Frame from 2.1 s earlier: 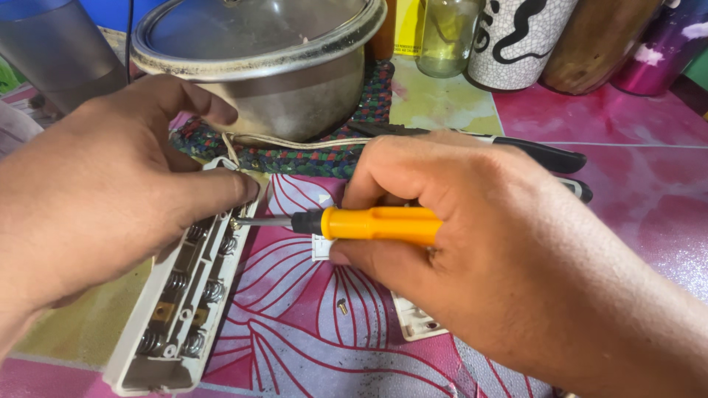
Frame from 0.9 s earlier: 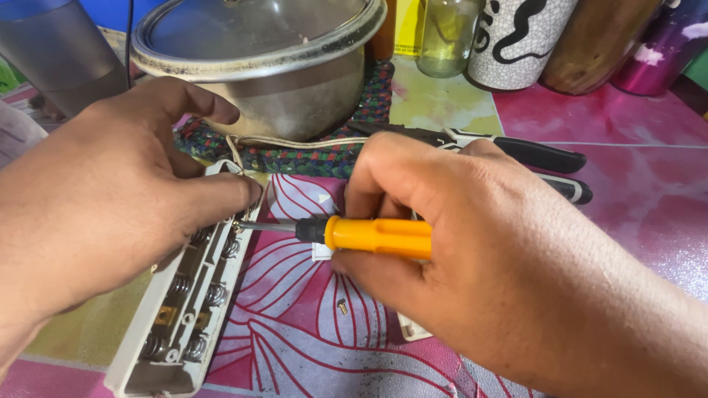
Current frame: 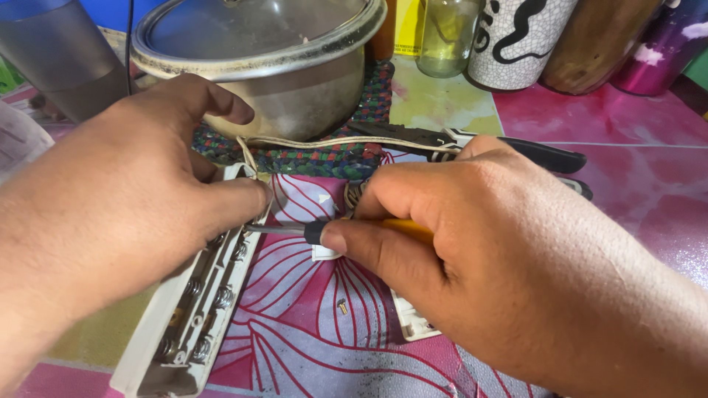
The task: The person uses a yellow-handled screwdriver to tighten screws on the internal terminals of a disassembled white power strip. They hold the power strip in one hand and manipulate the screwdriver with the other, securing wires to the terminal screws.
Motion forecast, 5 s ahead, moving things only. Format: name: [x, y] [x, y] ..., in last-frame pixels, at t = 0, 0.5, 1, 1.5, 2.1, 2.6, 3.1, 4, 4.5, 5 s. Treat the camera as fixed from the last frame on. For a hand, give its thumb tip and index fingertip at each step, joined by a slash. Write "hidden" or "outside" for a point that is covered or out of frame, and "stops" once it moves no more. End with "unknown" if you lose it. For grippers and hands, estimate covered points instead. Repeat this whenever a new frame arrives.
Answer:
yellow-handled screwdriver: [365, 228] [355, 238] [364, 230] [370, 220] [355, 218] [372, 210] [373, 210] [372, 215] [351, 226] [362, 236]
open white power strip body with cord: [196, 285] [199, 282] [196, 282] [198, 283] [210, 280] [216, 276] stops
left hand: [259, 198]/[225, 127] [260, 193]/[229, 118] [254, 189]/[222, 137] [261, 189]/[233, 142] [270, 192]/[232, 149] [255, 183]/[218, 137] [264, 188]/[222, 136] [264, 186]/[225, 133] [277, 190]/[237, 126] [278, 192]/[240, 127]
right hand: [342, 249]/[398, 254] [349, 242]/[419, 273] [355, 260]/[374, 227] [362, 254]/[370, 225] [381, 233]/[366, 209] [371, 244]/[380, 223] [375, 229]/[386, 209] [369, 250]/[374, 232] [372, 240]/[423, 254] [376, 232]/[434, 261]

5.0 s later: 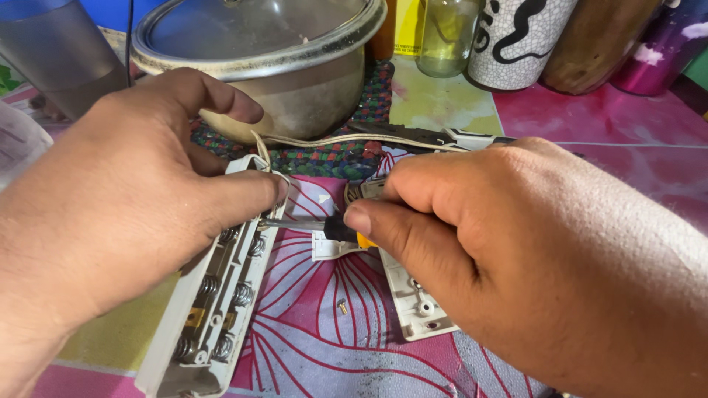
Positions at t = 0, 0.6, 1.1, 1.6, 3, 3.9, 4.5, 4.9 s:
yellow-handled screwdriver: [361, 234] [370, 238] [400, 194] [374, 199] [362, 190] [397, 182] [443, 133] [391, 135]
open white power strip body with cord: [215, 281] [221, 282] [209, 281] [215, 292] [227, 295] [234, 300] [220, 296] [228, 287]
left hand: [276, 191]/[238, 127] [282, 192]/[249, 130] [270, 175]/[242, 153] [259, 165]/[247, 172] [283, 189]/[251, 175] [286, 200]/[247, 174] [249, 169]/[256, 167] [247, 184]/[271, 161]
right hand: [375, 230]/[432, 259] [373, 225]/[421, 262] [372, 208]/[399, 193] [384, 231]/[375, 189] [398, 210]/[362, 196] [397, 205]/[389, 165] [469, 84]/[474, 100] [440, 130]/[432, 140]

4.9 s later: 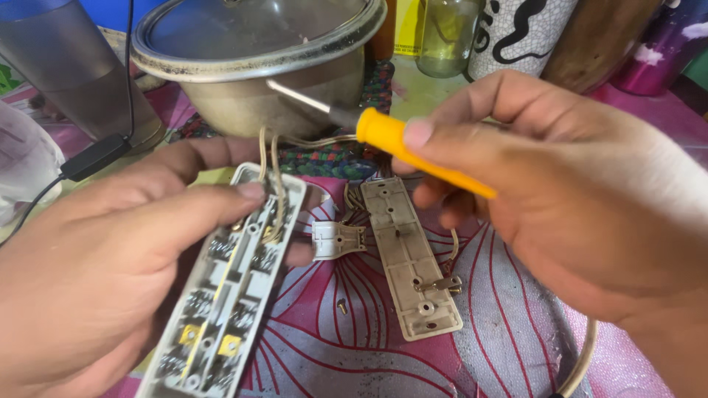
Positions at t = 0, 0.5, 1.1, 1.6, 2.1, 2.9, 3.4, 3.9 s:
yellow-handled screwdriver: [389, 135] [397, 189] [413, 202] [433, 218] [455, 269] [453, 283] stops
open white power strip body with cord: [227, 287] [252, 259] [276, 257] [390, 50] [369, 110] [375, 140] [366, 140] [365, 142]
left hand: [245, 184]/[269, 161] [293, 138]/[331, 155] [316, 178]/[343, 182] [317, 103]/[367, 71] [358, 171]/[405, 121] [336, 225]/[396, 170] [315, 123]/[364, 62] [324, 139]/[350, 45]
right hand: [438, 130]/[430, 139] [421, 226]/[424, 195] [336, 286]/[324, 180] [407, 168]/[444, 131] [391, 195]/[393, 187] [387, 205]/[389, 214] [383, 205]/[385, 197] [382, 209]/[385, 203]

